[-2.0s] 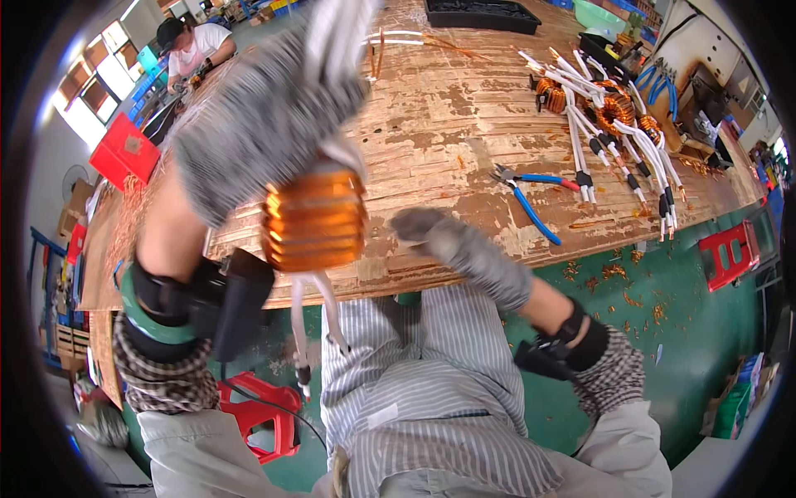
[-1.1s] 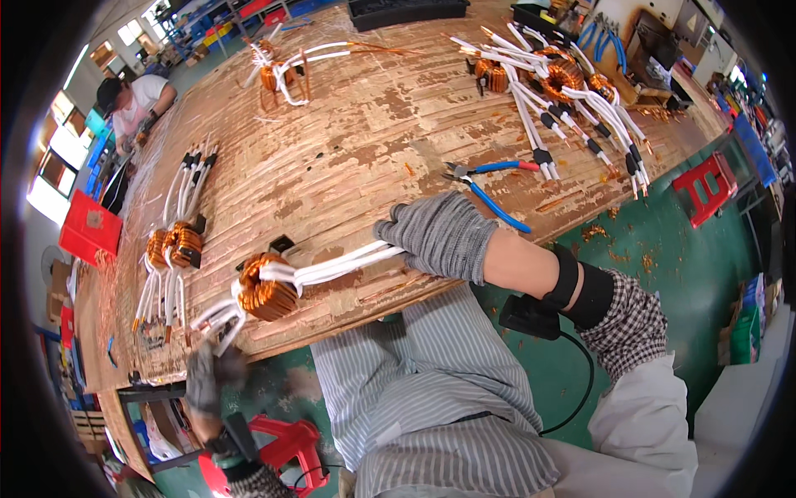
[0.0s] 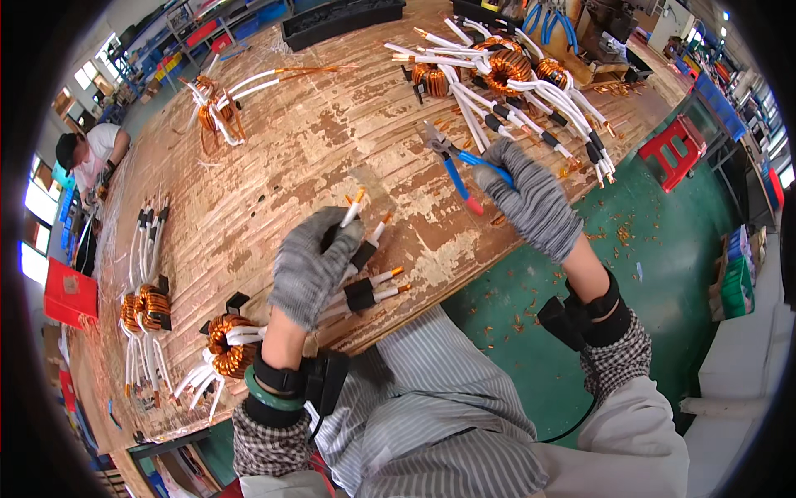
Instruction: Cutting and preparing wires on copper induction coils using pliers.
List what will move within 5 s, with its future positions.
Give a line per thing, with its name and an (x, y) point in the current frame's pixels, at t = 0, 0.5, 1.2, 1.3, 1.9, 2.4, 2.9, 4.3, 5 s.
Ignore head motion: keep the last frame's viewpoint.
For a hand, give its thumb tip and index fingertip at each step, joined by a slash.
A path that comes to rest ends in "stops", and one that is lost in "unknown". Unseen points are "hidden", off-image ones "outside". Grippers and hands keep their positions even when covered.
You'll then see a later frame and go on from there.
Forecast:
blue-handled cutting pliers: (456, 162) (438, 192) (411, 231) (411, 228) (406, 237) (409, 264) (436, 190) (433, 250) (426, 250)
left hand: (356, 231)/(352, 224) (342, 231)/(348, 218) (358, 244)/(358, 229) (359, 245)/(357, 230) (354, 267)/(360, 264) (354, 304)/(361, 258) (354, 241)/(363, 218) (370, 253)/(372, 238) (377, 261)/(375, 245)
right hand: (480, 174)/(487, 158) (436, 212)/(440, 181) (427, 254)/(414, 206) (428, 250)/(416, 202) (418, 253)/(387, 190) (418, 297)/(395, 270) (425, 223)/(414, 204) (433, 281)/(432, 228) (429, 274)/(436, 224)

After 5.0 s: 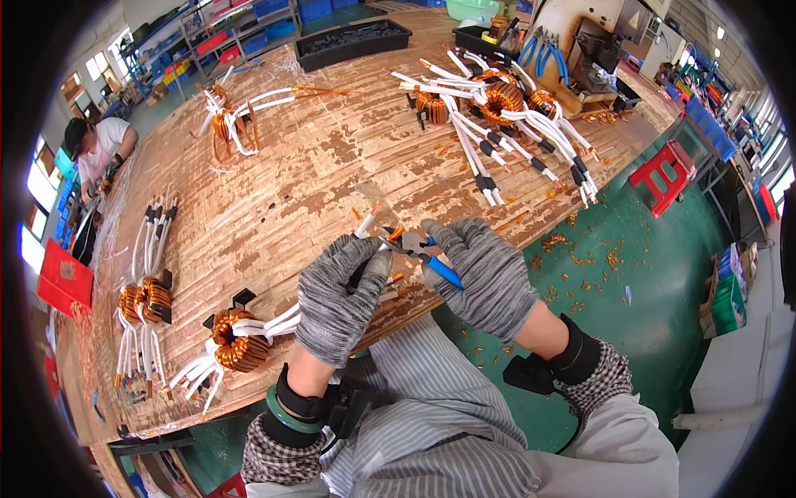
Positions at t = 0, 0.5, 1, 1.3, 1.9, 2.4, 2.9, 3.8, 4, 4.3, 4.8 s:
copper coil with white leads: (239, 339) (230, 350) (227, 364) (232, 359) (269, 323) (250, 327) (243, 329) (235, 335) stops
blue-handled cutting pliers: (425, 254) (420, 269) (429, 275) (439, 260) (481, 197) (470, 197) (406, 263) (408, 269) (412, 261) (413, 254) (411, 251)
left hand: (382, 262)/(380, 248) (360, 299)/(366, 283) (367, 278)/(379, 283) (385, 276)/(391, 251) (392, 271)/(395, 234) (372, 292)/(372, 279) (351, 266)/(355, 253) (366, 264)/(364, 248) (356, 267)/(360, 256) (354, 268)/(366, 266) (358, 263)/(366, 255)
right hand: (427, 277)/(434, 234) (423, 284)/(409, 216) (422, 304)/(423, 266) (436, 282)/(424, 259) (471, 208)/(460, 199) (461, 213)/(450, 203) (418, 285)/(423, 236) (406, 294)/(406, 281) (411, 284)/(406, 234) (413, 272)/(405, 229) (412, 271)/(415, 222)

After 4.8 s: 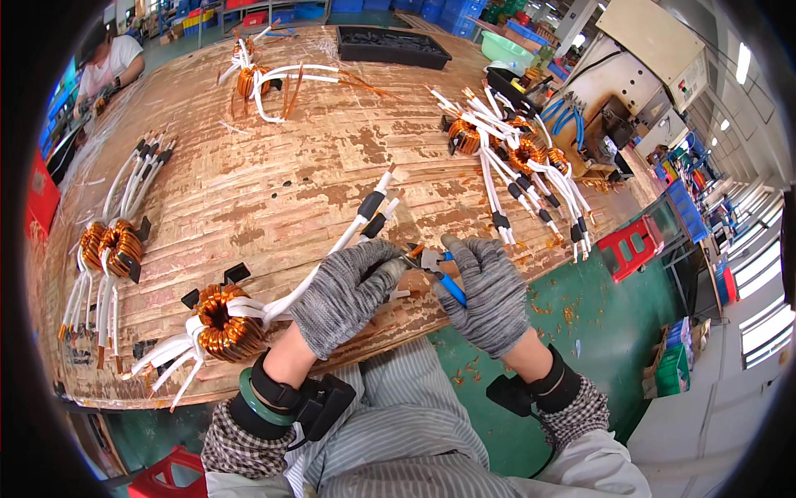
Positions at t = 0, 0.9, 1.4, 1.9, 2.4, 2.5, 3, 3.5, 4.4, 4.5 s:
copper coil with white leads: (229, 322) (236, 319) (245, 317) (247, 319) (238, 318) (233, 317) (249, 319) (240, 319) (232, 319) (232, 321)
blue-handled cutting pliers: (443, 269) (482, 244) (465, 253) (462, 259) (485, 235) (484, 237) (448, 274) (430, 270) (438, 277) (435, 285)
left hand: (399, 269)/(401, 262) (422, 269)/(396, 268) (410, 261)/(406, 249) (396, 239)/(401, 241) (385, 319)/(393, 284) (379, 297)/(379, 267) (385, 264)/(388, 254) (389, 268)/(392, 252) (394, 277)/(391, 286) (393, 275)/(391, 286)
right hand: (438, 288)/(453, 242) (464, 263)/(461, 243) (455, 274)/(458, 252) (453, 277)/(457, 251) (474, 251)/(467, 237) (472, 253)/(465, 238) (450, 289)/(466, 254) (428, 291)/(448, 247) (431, 293)/(430, 248) (428, 303)/(426, 260)

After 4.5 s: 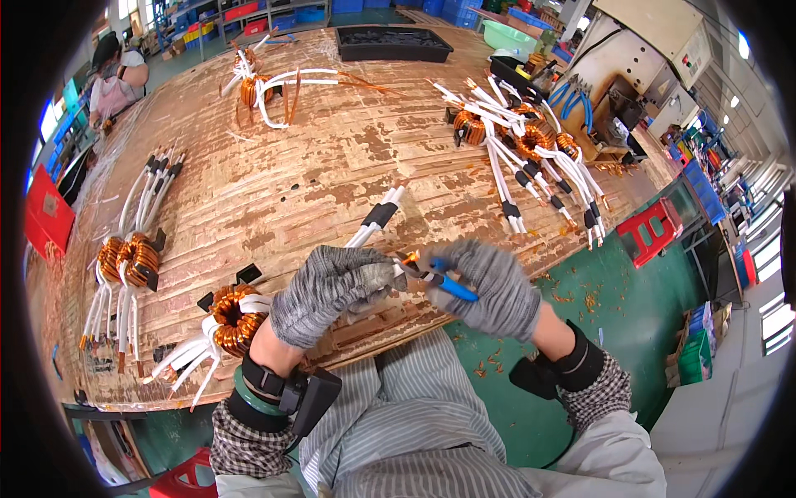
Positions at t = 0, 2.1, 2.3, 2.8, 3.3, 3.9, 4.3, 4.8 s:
copper coil with white leads: (239, 320) (547, 120) (553, 109) (553, 125) stops
blue-handled cutting pliers: (440, 278) (452, 232) (452, 232) (447, 232) (477, 221) (492, 235) (482, 240) (455, 258)
copper coil with white leads: (138, 261) (138, 261) (138, 261) (134, 272) (151, 278) (257, 311) (300, 309) (249, 309)
left hand: (392, 270)/(394, 280) (137, 319)/(109, 281) (147, 343)/(120, 304) (145, 286)/(129, 262) (135, 283)/(132, 270) (252, 327)/(240, 272) (318, 256)/(316, 241) (366, 248)/(359, 239)
right hand: (433, 295)/(429, 253) (552, 154)/(556, 155) (562, 168)/(562, 158) (460, 263)/(464, 249) (480, 240)/(486, 231) (506, 247)/(509, 226) (482, 249)/(486, 238) (451, 276)/(458, 240)

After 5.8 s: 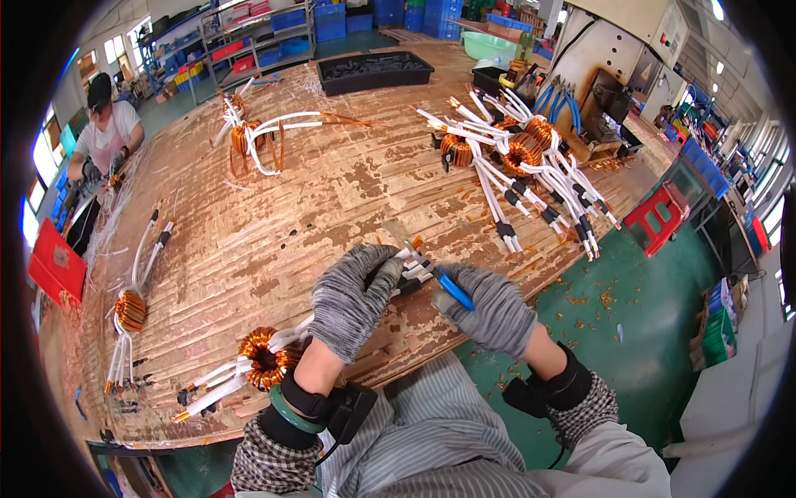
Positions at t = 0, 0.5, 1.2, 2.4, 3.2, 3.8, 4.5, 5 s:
blue-handled cutting pliers: (445, 281) (443, 258) (494, 233) (454, 287) (452, 281) (453, 293) (446, 283) (447, 300)
left hand: (396, 268)/(396, 256) (387, 271)/(391, 267) (413, 262)/(419, 249) (406, 275)/(411, 260) (412, 284)/(411, 285) (420, 285)/(420, 278) (416, 285)/(416, 287) (442, 291)/(429, 281)
right hand: (440, 299)/(447, 268) (442, 274)/(439, 217) (484, 245)/(473, 233) (454, 314)/(465, 269) (448, 304)/(449, 256) (449, 313)/(450, 283) (445, 302)/(450, 252) (440, 318)/(444, 279)

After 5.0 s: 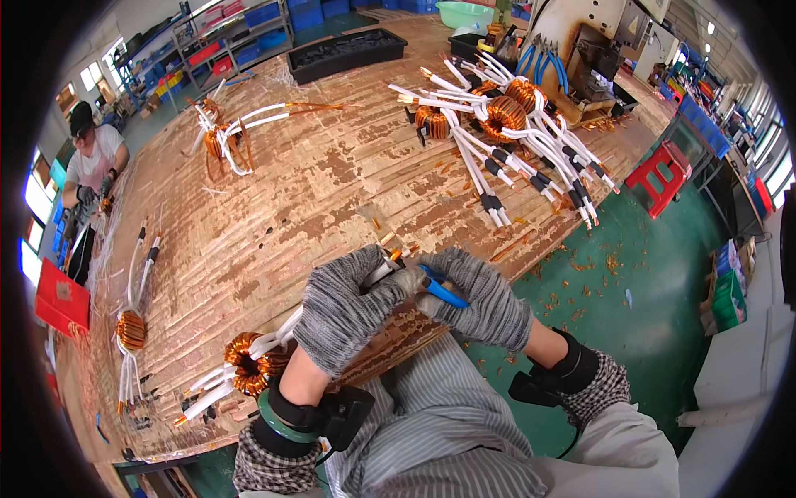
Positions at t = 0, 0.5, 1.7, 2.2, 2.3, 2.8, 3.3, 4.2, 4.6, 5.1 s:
blue-handled cutting pliers: (430, 285) (479, 224) (449, 257) (435, 249) (434, 251) (438, 264) (442, 255) (481, 220) (477, 224) (466, 241)
left hand: (414, 280)/(402, 269) (401, 273)/(400, 258) (392, 246)/(393, 239) (394, 251)/(396, 242) (395, 252)/(395, 243) (399, 254)/(401, 247) (397, 280)/(399, 279) (424, 276)/(425, 262) (397, 271)/(393, 249) (381, 250)/(380, 243)
right hand: (419, 308)/(423, 264) (473, 233)/(461, 226) (457, 280)/(472, 245) (441, 272)/(457, 228) (442, 273)/(456, 228) (441, 288)/(446, 272) (452, 263)/(436, 212) (471, 238)/(460, 239) (468, 242)/(460, 239) (469, 260)/(480, 227)

